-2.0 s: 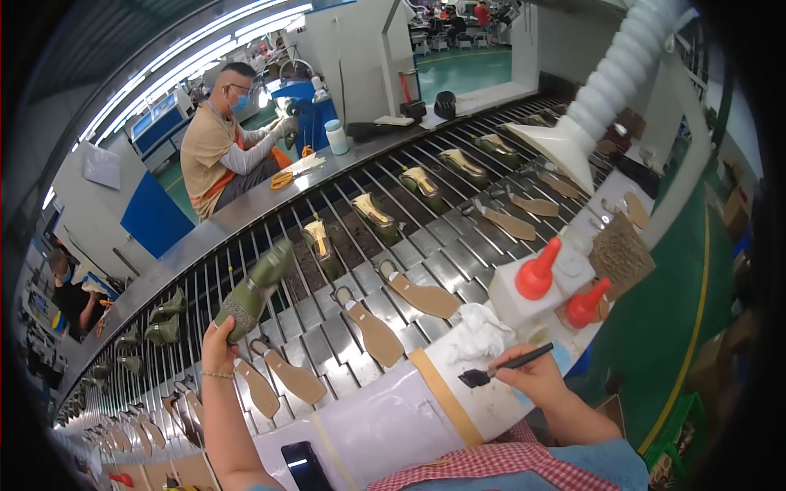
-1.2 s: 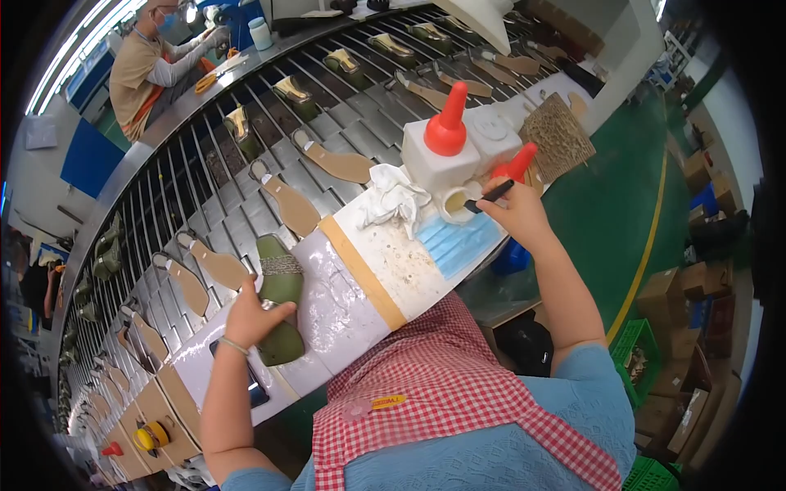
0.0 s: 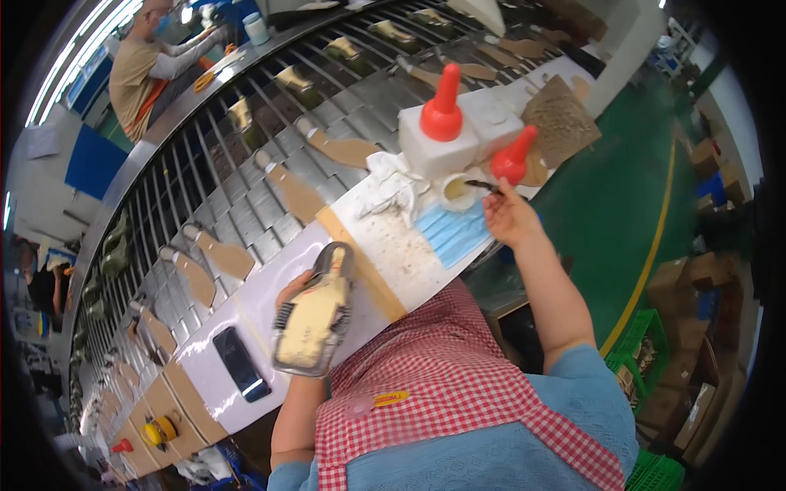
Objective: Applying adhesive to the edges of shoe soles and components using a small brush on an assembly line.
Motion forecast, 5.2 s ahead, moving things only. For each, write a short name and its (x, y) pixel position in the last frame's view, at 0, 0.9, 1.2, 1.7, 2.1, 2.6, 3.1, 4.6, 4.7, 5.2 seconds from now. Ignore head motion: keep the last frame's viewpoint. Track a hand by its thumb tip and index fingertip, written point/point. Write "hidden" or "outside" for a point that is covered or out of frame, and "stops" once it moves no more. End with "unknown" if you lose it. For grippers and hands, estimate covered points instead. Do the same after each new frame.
black glue brush: (489, 188) (420, 328) (424, 321) (437, 276) (404, 317) (406, 324) (411, 328) (493, 193) (485, 218) (397, 360)
green shoe on a last: (314, 311) (367, 315) (368, 315) (304, 315) (352, 330) (355, 336) (358, 335) (321, 331) (335, 331) (346, 345)
left hand: (338, 300)/(308, 272) (378, 314)/(344, 293) (375, 313)/(343, 294) (282, 341)/(322, 279) (332, 376)/(369, 311) (337, 381)/(371, 317) (341, 380)/(375, 318) (264, 324)/(330, 298) (285, 307)/(346, 294) (309, 324)/(360, 311)
right hand: (506, 179)/(499, 190) (404, 340)/(402, 324) (403, 337)/(403, 323) (442, 273)/(432, 264) (387, 331)/(383, 310) (386, 340)/(386, 324) (394, 347)/(391, 329) (512, 192)/(501, 197) (509, 209)/(494, 210) (385, 381)/(379, 365)

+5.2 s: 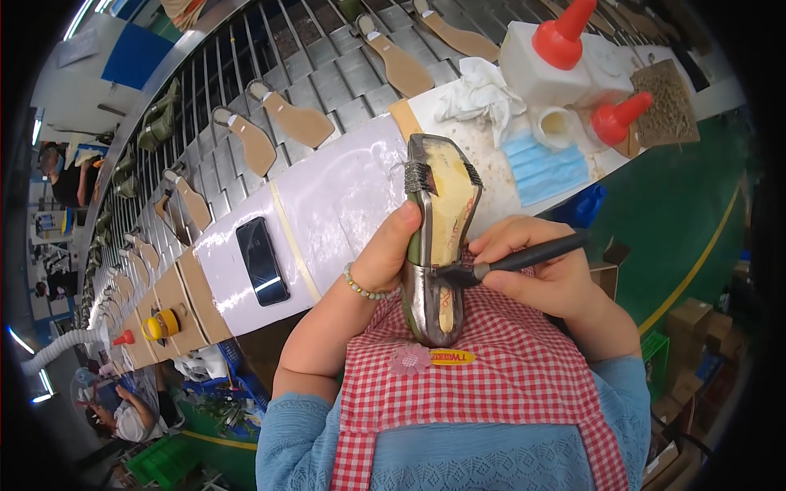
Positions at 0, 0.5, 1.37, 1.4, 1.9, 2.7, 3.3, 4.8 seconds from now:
black glue brush: (512, 261) (506, 301) (511, 214) (506, 216) (463, 213) (448, 246) (475, 192) (469, 142)
green shoe on a last: (438, 236) (437, 241) (350, 257) (357, 260) (368, 270) (365, 271) (240, 121) (277, 24)
green shoe on a last: (156, 131) (156, 131) (156, 131) (156, 131) (156, 131) (156, 131) (156, 131) (178, 97)
left hand: (407, 197)/(458, 203) (408, 204)/(455, 210) (395, 277)/(338, 218) (402, 284)/(339, 229) (407, 301)/(343, 243) (410, 313)/(347, 249) (203, 137)/(227, 103) (143, 94)/(148, 85)
right hand: (490, 286)/(489, 263) (487, 323)/(487, 304) (498, 224)/(502, 201) (489, 224)/(494, 203) (442, 224)/(445, 211) (432, 251)/(434, 238) (463, 200)/(465, 186) (460, 148)/(464, 135)

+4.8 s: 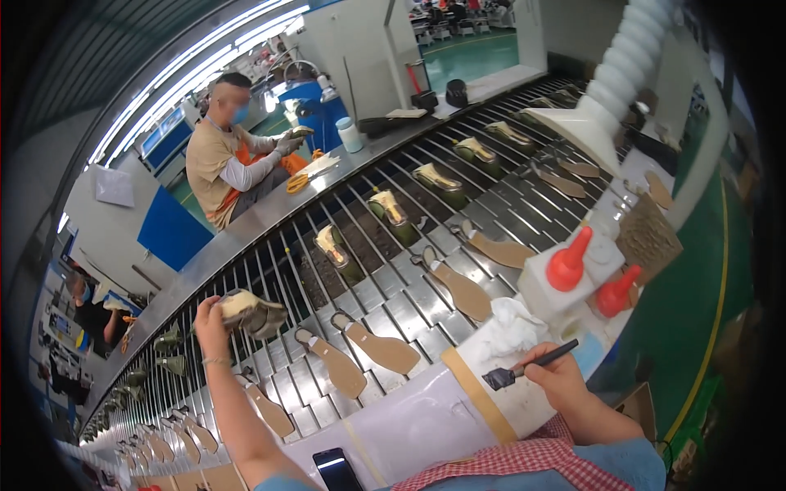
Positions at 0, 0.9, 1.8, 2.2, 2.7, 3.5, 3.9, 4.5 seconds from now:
black glue brush: (531, 363) (586, 322) (581, 324) (589, 324) (564, 432) (518, 485) (539, 457) outside
green shoe on a last: (246, 312) (399, 436) (390, 443) (390, 446) (460, 472) (461, 474) (408, 455) (459, 484)
left hand: (216, 305)/(219, 296) (396, 432)/(391, 422) (404, 438)/(394, 423) (426, 447)/(387, 431) (489, 466)/(439, 444) (478, 471)/(438, 454) (435, 485)/(417, 453) outside/(474, 470)
right hand: (525, 370)/(526, 359) (581, 330)/(585, 319) (577, 337)/(579, 325) (595, 314)/(588, 323) (568, 434)/(562, 420) outside/(502, 489) (536, 466)/(530, 452) outside/(497, 487)

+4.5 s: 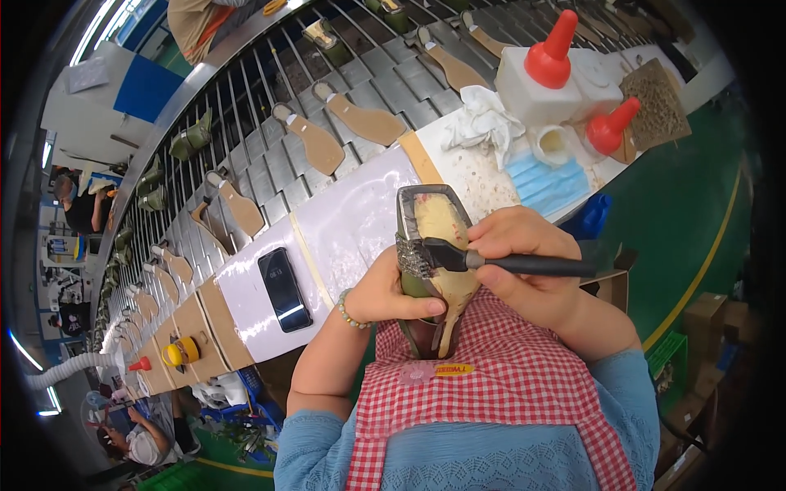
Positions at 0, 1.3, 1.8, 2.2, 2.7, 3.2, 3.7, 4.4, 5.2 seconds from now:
black glue brush: (508, 263) (523, 268) (554, 245) (581, 153) (587, 156) (591, 151) (487, 304) (482, 333) (444, 265)
green shoe on a last: (436, 268) (444, 283) (439, 281) (403, 275) (394, 272) (392, 263) (412, 276) (406, 282) (360, 313)
left hand: (441, 309)/(455, 248) (441, 327)/(461, 268) (432, 324)/(457, 264) (391, 289)/(408, 254) (381, 287)/(397, 247) (361, 248)/(399, 235) (396, 260)/(416, 238) (394, 266)/(412, 246) (400, 327)/(347, 283)
right hand: (482, 270)/(488, 246) (497, 278)/(503, 260) (545, 264)/(545, 242) (573, 161)/(581, 149) (582, 156)/(583, 151) (610, 154)/(597, 154) (474, 323)/(471, 304) (473, 350)/(471, 332) (430, 272)/(432, 257)

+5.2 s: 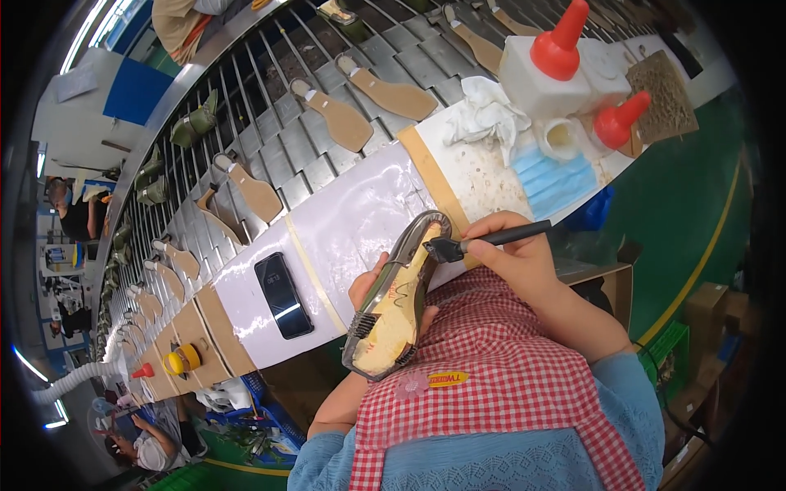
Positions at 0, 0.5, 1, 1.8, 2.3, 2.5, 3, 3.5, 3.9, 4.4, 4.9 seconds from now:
black glue brush: (488, 239) (480, 248) (469, 241) (515, 222) (459, 250) (459, 249) (536, 218) (509, 187) (488, 149) (450, 127) (452, 121)
green shoe on a last: (394, 297) (395, 300) (392, 303) (350, 256) (366, 262) (373, 272) (381, 269) (231, 115) (260, 50) (285, 51) (285, 51)
left hand: (435, 310)/(381, 265) (432, 313)/(379, 272) (429, 314)/(379, 272) (324, 262)/(333, 228) (364, 271)/(361, 233) (377, 283)/(376, 249) (353, 259)/(375, 233) (200, 109)/(213, 93) (260, 60)/(253, 46) (218, 104)/(208, 84) (198, 144)/(192, 132)
right hand: (473, 248)/(474, 232) (462, 251)/(462, 238) (453, 254)/(452, 244) (492, 242)/(487, 215) (424, 320)/(433, 232) (420, 314)/(435, 229) (485, 249)/(513, 202) (485, 228)/(492, 199) (467, 181)/(474, 165) (438, 155)/(440, 138) (438, 129)/(440, 118)

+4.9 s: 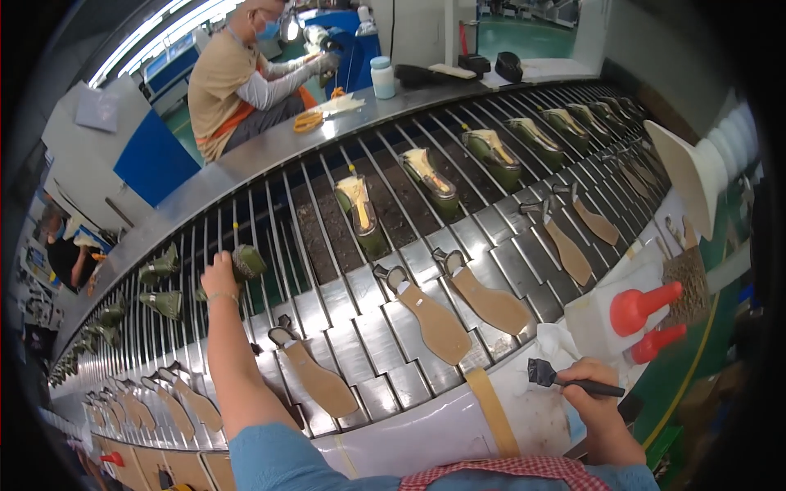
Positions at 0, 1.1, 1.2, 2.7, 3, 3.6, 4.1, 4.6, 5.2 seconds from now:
black glue brush: (575, 382) (617, 372) (617, 371) outside outside outside outside stops
green shoe on a last: (236, 269) (399, 482) (402, 480) outside outside outside outside outside outside
left hand: (228, 276)/(224, 258) (426, 488)/(394, 454) (431, 487)/(398, 453) outside/(474, 481) (482, 490)/(474, 482) outside/(463, 466) outside outside outside
right hand: (565, 389)/(562, 374) (612, 383)/(617, 370) (612, 382)/(617, 369) outside outside outside/(597, 489) outside outside outside

